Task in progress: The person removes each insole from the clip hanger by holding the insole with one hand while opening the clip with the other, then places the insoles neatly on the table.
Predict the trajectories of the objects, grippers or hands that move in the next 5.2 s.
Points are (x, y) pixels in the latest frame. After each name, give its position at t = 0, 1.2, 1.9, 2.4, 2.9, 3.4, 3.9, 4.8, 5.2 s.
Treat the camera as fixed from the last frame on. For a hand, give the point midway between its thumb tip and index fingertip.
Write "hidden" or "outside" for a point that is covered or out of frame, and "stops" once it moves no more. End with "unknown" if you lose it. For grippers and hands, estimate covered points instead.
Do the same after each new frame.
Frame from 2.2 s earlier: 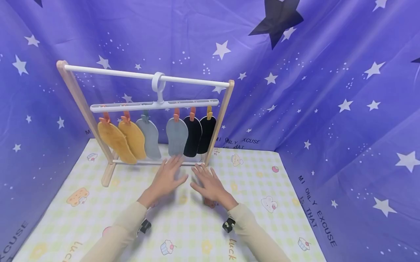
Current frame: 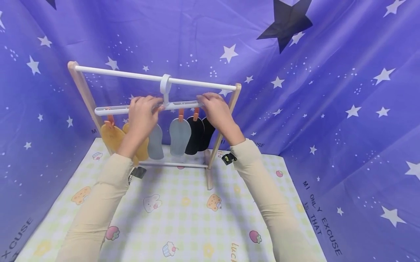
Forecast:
black insole: (208, 132) (208, 132) (208, 132) (208, 132) (208, 132) (209, 148) (209, 148) (206, 149) (208, 147)
left hand: (167, 103) (159, 102) (161, 105) (204, 125) (213, 122) (215, 120) stops
right hand: (205, 101) (203, 104) (216, 113) (222, 125) (220, 133) (220, 144) (218, 147) (215, 148) (218, 147)

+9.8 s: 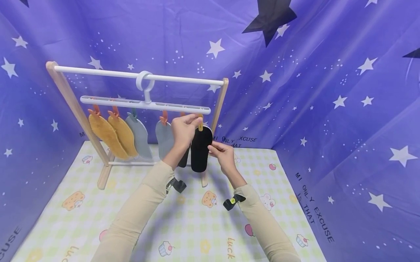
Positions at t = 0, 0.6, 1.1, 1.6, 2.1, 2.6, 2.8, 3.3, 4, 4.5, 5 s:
black insole: (201, 149) (203, 149) (205, 150) (205, 150) (207, 151) (210, 150) (211, 150) (216, 147) (221, 150) (221, 158) (220, 167)
right hand: (214, 145) (217, 145) (218, 146) (219, 146) (220, 147) (224, 145) (224, 145) (229, 143) (235, 145) (233, 152) (233, 159)

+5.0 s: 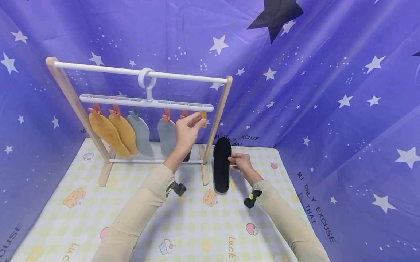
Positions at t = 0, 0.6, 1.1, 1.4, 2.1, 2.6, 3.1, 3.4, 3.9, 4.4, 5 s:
black insole: (222, 165) (219, 171) (219, 172) (219, 172) (218, 174) (219, 174) (219, 174) (218, 176) (218, 180) stops
right hand: (234, 157) (232, 163) (231, 164) (230, 165) (230, 166) (229, 167) (229, 169) (229, 171) stops

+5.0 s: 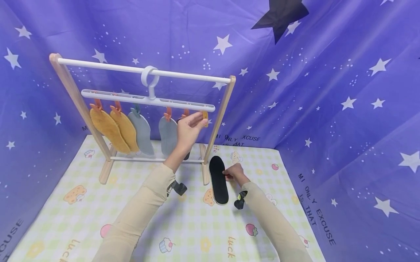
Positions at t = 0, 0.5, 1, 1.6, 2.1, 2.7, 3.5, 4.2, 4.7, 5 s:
black insole: (188, 155) (188, 155) (188, 155) (188, 155) (188, 155) (188, 155) (190, 140) (189, 143) stops
left hand: (211, 116) (211, 116) (212, 116) (212, 115) (203, 113) (190, 112) (193, 111) stops
right hand: (230, 173) (230, 171) (229, 157) (225, 138) (219, 132) (211, 133) (203, 134) stops

